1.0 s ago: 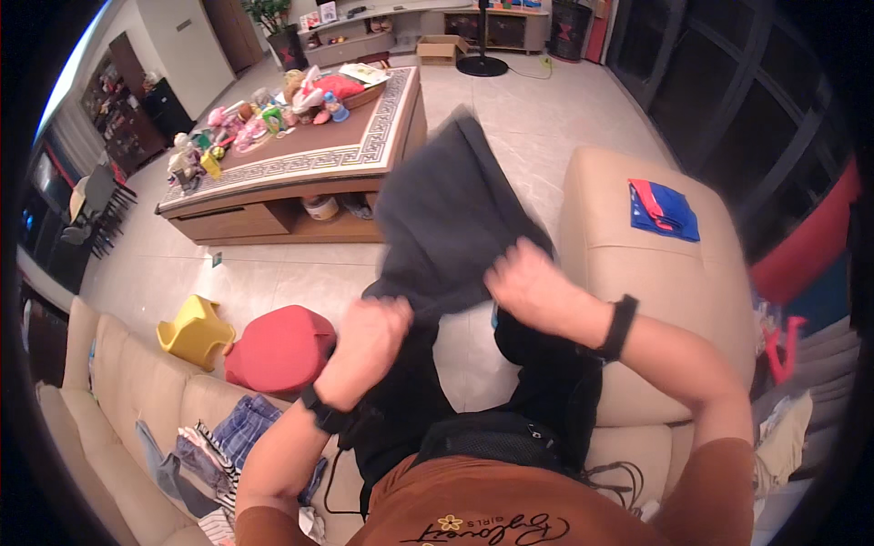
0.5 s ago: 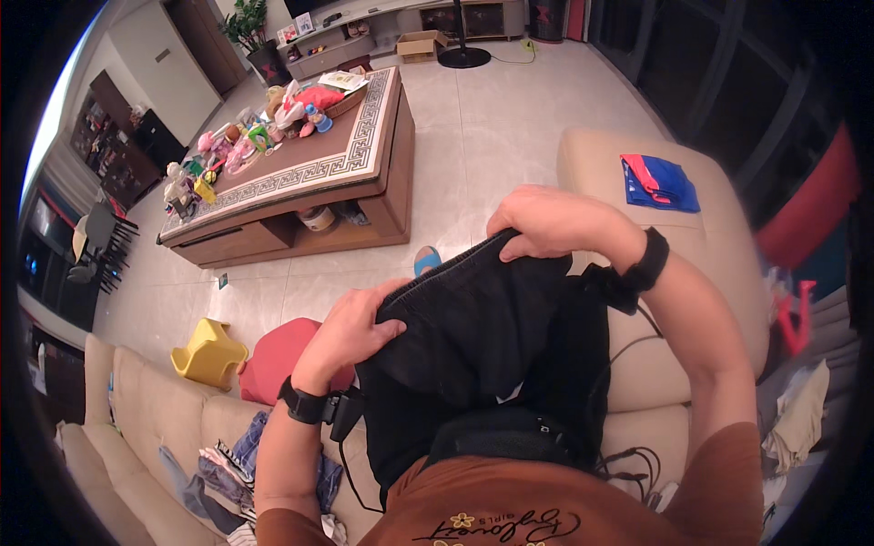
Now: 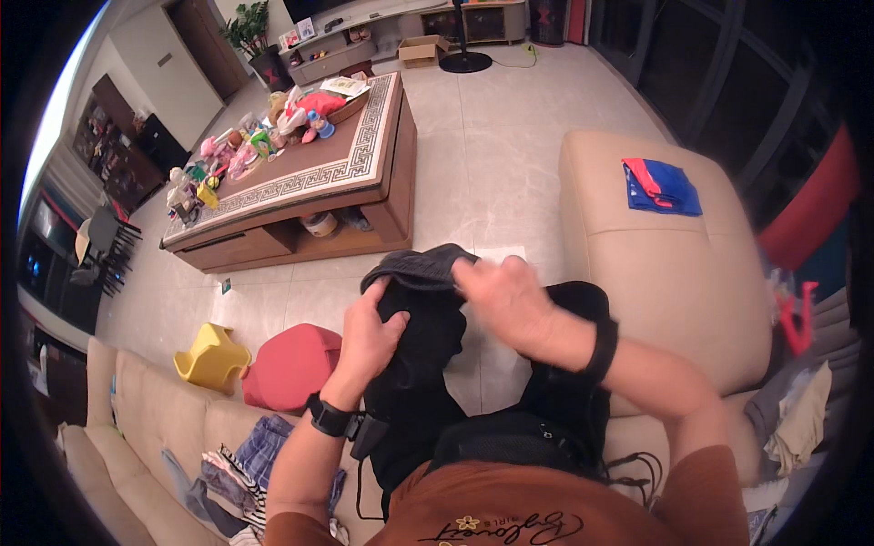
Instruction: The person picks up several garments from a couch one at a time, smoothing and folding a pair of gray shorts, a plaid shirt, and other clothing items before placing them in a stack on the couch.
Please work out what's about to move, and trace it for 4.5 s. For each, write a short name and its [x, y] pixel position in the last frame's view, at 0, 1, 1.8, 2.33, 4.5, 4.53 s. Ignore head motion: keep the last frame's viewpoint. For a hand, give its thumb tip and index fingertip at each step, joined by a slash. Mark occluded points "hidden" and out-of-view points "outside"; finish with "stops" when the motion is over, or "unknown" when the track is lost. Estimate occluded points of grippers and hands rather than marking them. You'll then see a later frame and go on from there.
dark gray shorts: [421, 273] [348, 393] [330, 393] [347, 391] [724, 288] [724, 288]
folded blue and pink garment: [661, 187] [661, 187] [661, 187] [661, 187] [676, 189] [684, 189]
left hand: [397, 317]/[395, 280] [248, 432]/[243, 410] [265, 423]/[259, 397] [295, 390]/[280, 364] [426, 369]/[430, 361] [420, 368]/[423, 361]
right hand: [473, 290]/[470, 280] [447, 338]/[443, 355] [391, 411]/[359, 350] [369, 415]/[357, 380] [649, 197]/[655, 199] [642, 194]/[647, 195]

